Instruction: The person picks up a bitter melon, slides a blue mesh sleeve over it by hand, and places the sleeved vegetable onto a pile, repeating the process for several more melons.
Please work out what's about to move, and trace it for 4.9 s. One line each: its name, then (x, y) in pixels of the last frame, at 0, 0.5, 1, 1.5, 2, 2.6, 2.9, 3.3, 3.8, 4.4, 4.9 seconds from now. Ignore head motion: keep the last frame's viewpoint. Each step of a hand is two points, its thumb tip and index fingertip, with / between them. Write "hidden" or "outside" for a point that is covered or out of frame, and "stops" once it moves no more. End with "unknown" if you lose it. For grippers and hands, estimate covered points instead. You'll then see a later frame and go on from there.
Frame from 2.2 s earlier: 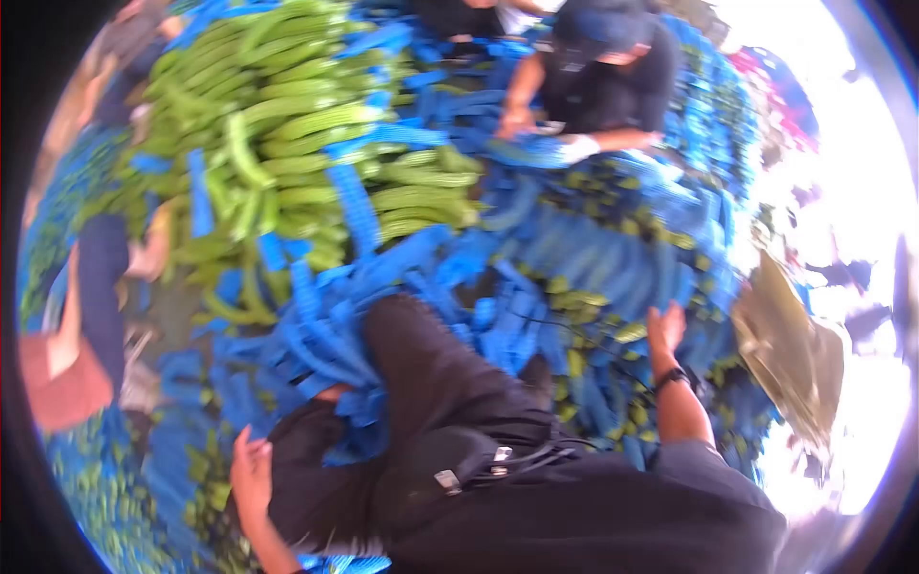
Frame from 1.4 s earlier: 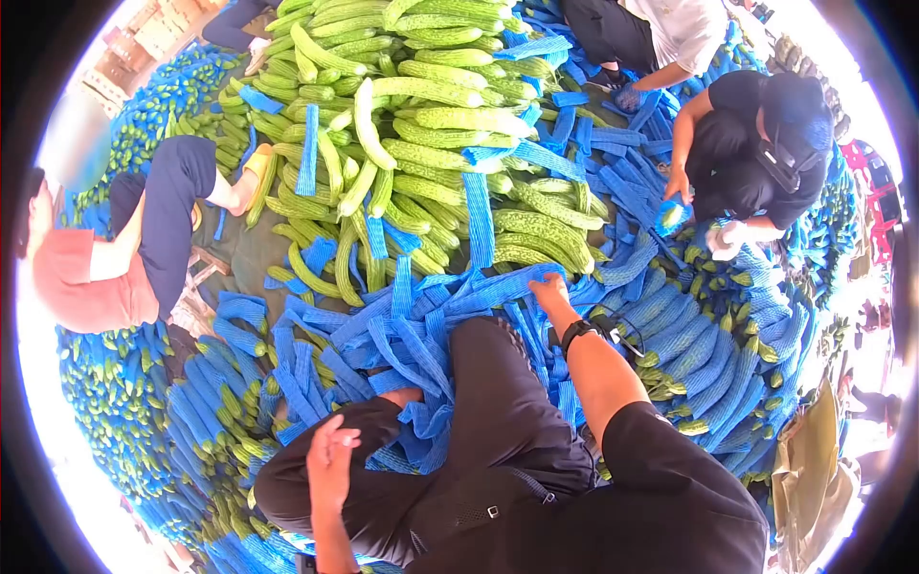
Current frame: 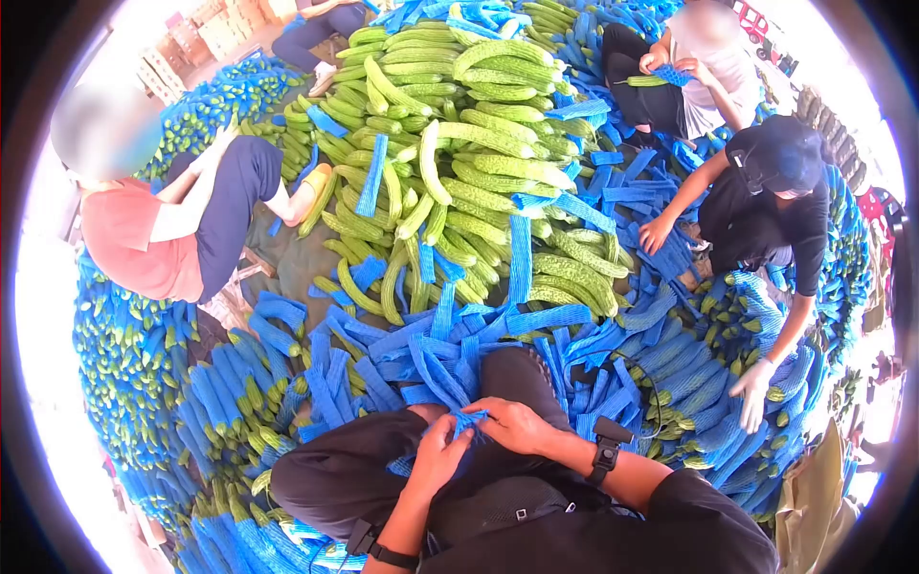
blue mesh sleeve: (457, 413) (456, 414) (454, 398) (445, 393) (475, 358) (501, 338) (493, 316) (481, 268) (522, 300) (497, 409) (440, 429)
green bitter melon: hidden hidden hidden hidden hidden hidden hidden hidden (448, 269) (419, 332) (435, 410)
left hand: (467, 430)/(464, 428) (413, 411)/(432, 406) (428, 397)/(438, 401) (475, 393)/(478, 394) (496, 396)/(495, 390) (519, 376)/(525, 374) (482, 352)/(488, 349) (441, 402)/(447, 397) (445, 384)/(451, 380) (442, 405)/(449, 408) (372, 387)/(385, 387)
right hand: (477, 426)/(468, 405) (497, 390)/(483, 384) (484, 407)/(469, 398) (475, 404)/(468, 395) (487, 359)/(479, 356) (491, 334)/(477, 324) (463, 320)/(460, 302) (460, 262)/(464, 255) (482, 301)/(485, 294) (452, 397)/(446, 378) (465, 448)/(437, 416)

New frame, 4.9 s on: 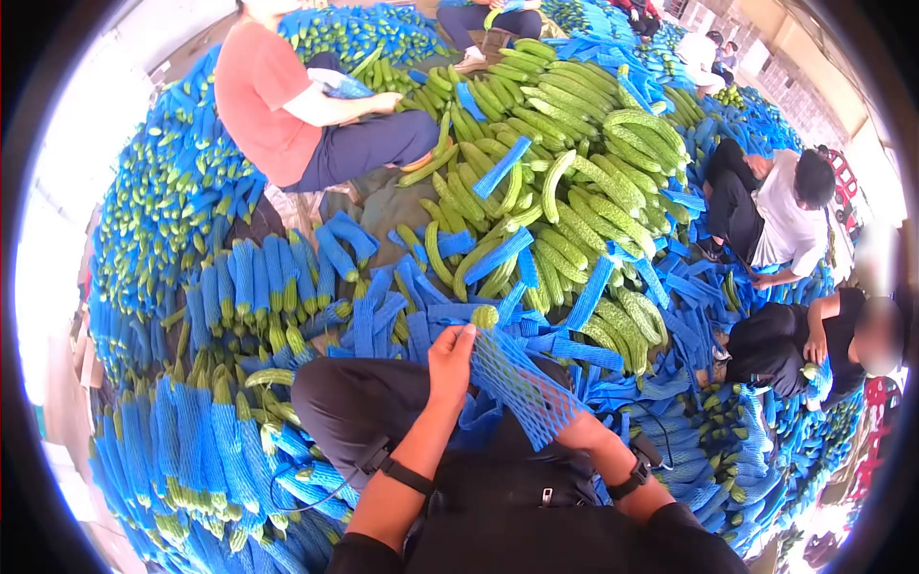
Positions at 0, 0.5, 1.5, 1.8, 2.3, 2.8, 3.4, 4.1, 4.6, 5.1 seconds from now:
blue mesh sleeve: (520, 385) (497, 368) (512, 351) (502, 358) (606, 358) (754, 497) (732, 485) (732, 485) hidden hidden
green bitter melon: (514, 370) (501, 368) (503, 352) (500, 358) (603, 364) (752, 499) (729, 487) (729, 487) hidden hidden
blue mesh sleeve: (582, 353) (582, 353) (582, 353) (582, 353) (582, 353) (582, 353) (582, 353) (582, 353) (567, 346) (503, 362)
left hand: (469, 328)/(476, 335) (451, 343)/(469, 348) (504, 357)/(492, 345) (502, 361)/(491, 350) (537, 360)/(534, 344) (444, 352)/(437, 345) (437, 357)/(435, 349) (470, 381)/(466, 374) (546, 375)/(545, 361) (552, 371)/(548, 371)
right hand: (532, 410)/(527, 371) (523, 431)/(522, 390) (542, 362)/(537, 367) (567, 349)/(564, 353) (596, 361)/(589, 358) (718, 508)/(720, 521) (696, 519)/(717, 518) (622, 365)/(631, 349) (603, 357)/(607, 356) (558, 371)/(552, 365)

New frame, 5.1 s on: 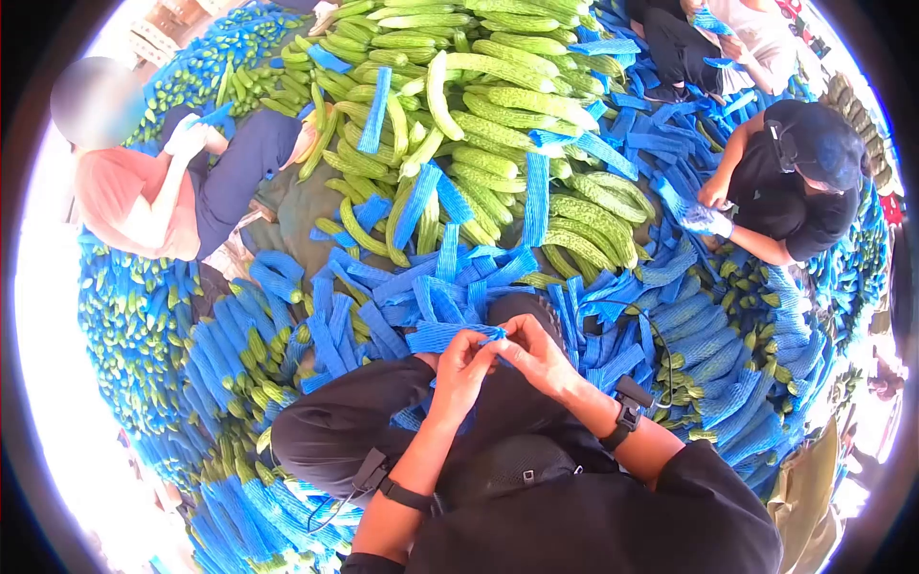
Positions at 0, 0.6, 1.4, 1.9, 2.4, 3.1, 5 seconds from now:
blue mesh sleeve: (451, 337) (461, 350) (460, 353) (457, 315) (463, 303) (492, 277) (419, 374)
left hand: (495, 344)/(491, 344) (480, 372)/(471, 379) (430, 329)/(437, 328) (470, 347)/(456, 341) (493, 349)/(476, 336) (505, 312)/(502, 306) (358, 333)/(372, 337)
right hand: (503, 341)/(498, 329) (501, 343)/(492, 335) (494, 360)/(477, 347) (513, 307)/(493, 297) (485, 301)/(476, 300) (469, 254)/(462, 249) (462, 427)/(458, 389)

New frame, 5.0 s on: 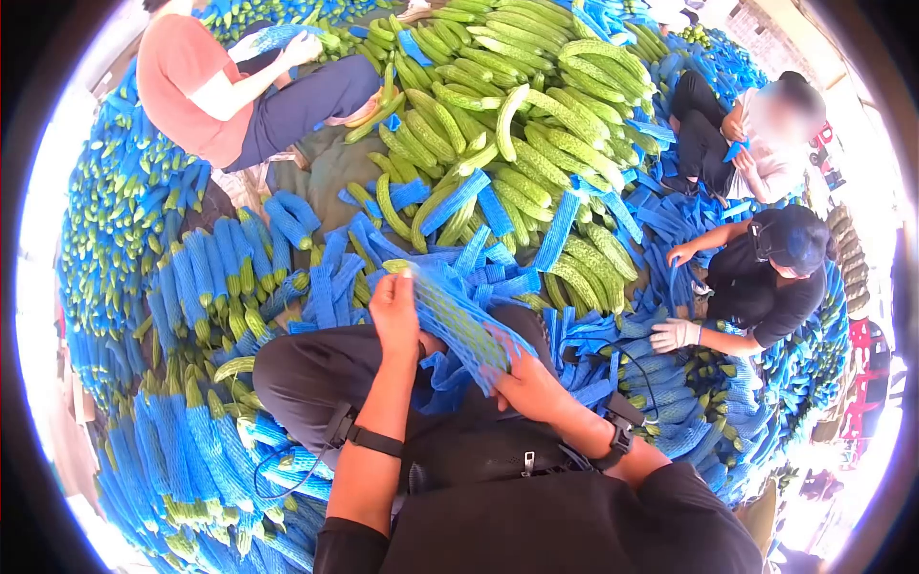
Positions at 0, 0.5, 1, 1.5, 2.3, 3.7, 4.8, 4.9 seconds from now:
blue mesh sleeve: (459, 323) (476, 318) (684, 336) (708, 439) (717, 428) hidden hidden hidden
green bitter melon: (457, 320) (475, 318) (680, 339) (707, 441) (714, 431) hidden hidden hidden
blue mesh sleeve: hidden hidden hidden hidden (527, 279) (442, 330) (479, 345) (483, 337)
left hand: (408, 274)/(415, 283) (436, 291)/(459, 297) (491, 283)/(487, 269) (401, 292)/(400, 284) (356, 308)/(350, 290) (471, 326)/(472, 346) (459, 314)/(462, 320) (473, 310)/(477, 318)
right hand: (488, 380)/(488, 348) (517, 371)/(519, 344) (662, 344)/(658, 343) (678, 452)/(704, 455) (551, 273)/(556, 257) (478, 343)/(476, 317) (527, 307)/(515, 301) (533, 310)/(529, 288)

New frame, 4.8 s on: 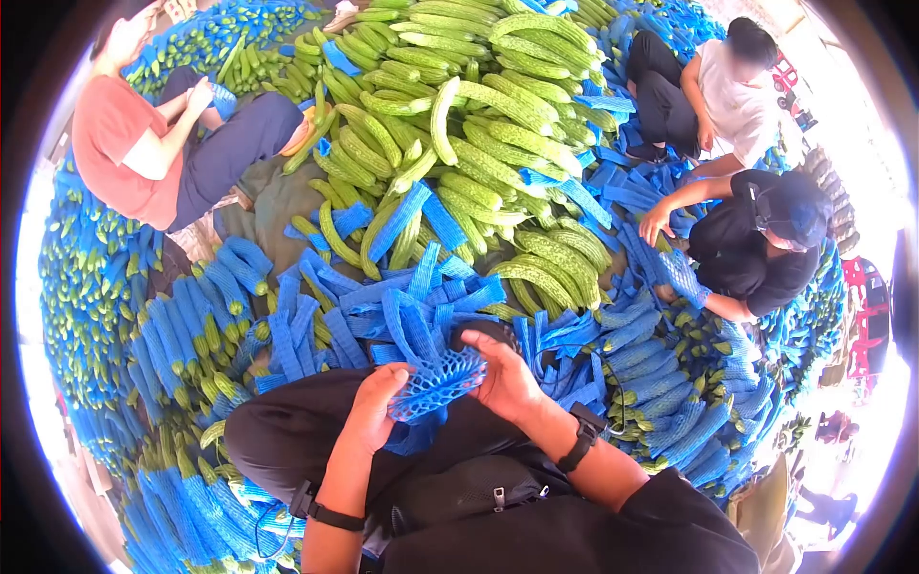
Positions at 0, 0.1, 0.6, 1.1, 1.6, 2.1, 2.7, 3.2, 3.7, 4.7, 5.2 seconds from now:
blue mesh sleeve: (437, 385) (439, 378) (416, 347) (439, 334) (478, 322) (558, 317) (585, 318) (557, 403) (485, 416) (408, 412) (409, 393)
large green bitter melon: (560, 258) (560, 258) (560, 258) (560, 258) (560, 258) (560, 258) (558, 263) (515, 265) (393, 316) (424, 402) (417, 382)
left hand: (400, 369)/(407, 372) (413, 363)/(420, 368) (436, 377)/(432, 374) (457, 369)/(458, 363) (495, 352)/(499, 354) (511, 343)/(515, 336) (449, 368)/(455, 365) (508, 339)/(475, 306) (438, 394)/(432, 406) (355, 362)/(361, 361) (387, 375)/(410, 376)
right hand: (474, 349)/(460, 343) (479, 354)/(470, 331) (473, 344)/(451, 330) (456, 335)/(445, 333) (470, 318)/(452, 303) (550, 293)/(550, 286) (572, 297)/(569, 297) (551, 347)/(535, 343) (439, 378)/(445, 336) (482, 445)/(486, 393) (506, 427)/(501, 378)

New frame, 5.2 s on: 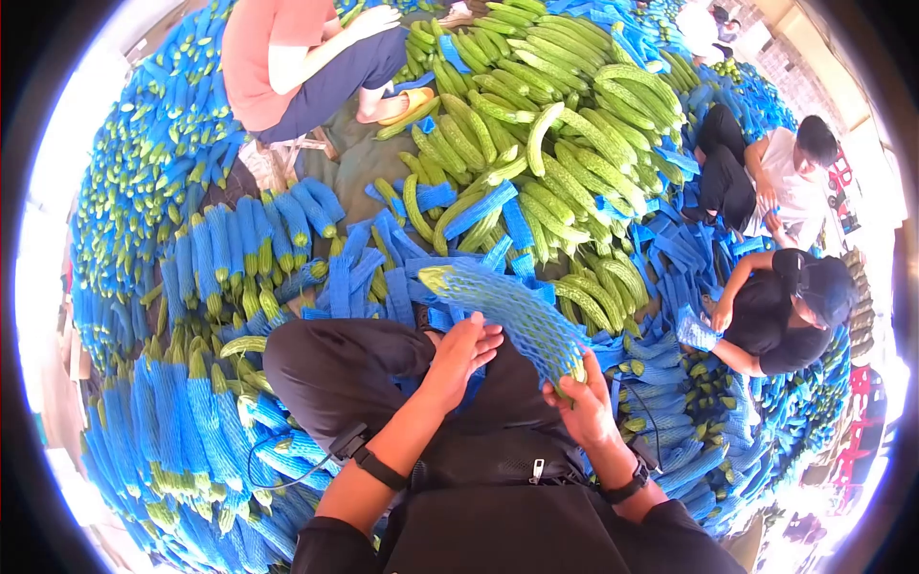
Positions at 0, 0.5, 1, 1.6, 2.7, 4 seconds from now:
blue mesh sleeve: (514, 316) (586, 314) (714, 442) outside (630, 570) hidden
large green bitter melon: (514, 316) (574, 317) (703, 441) outside (630, 570) hidden
left hand: (474, 314)/(488, 325) (532, 317)/(529, 307) (391, 302)/(384, 284) (416, 317)/(414, 298) (397, 331)/(398, 305) (406, 339)/(404, 312)
right hand: (566, 381)/(568, 342) (540, 354)/(562, 314) (680, 433)/(671, 431) (604, 572)/outside (621, 432)/(615, 428) (681, 474)/(677, 467)

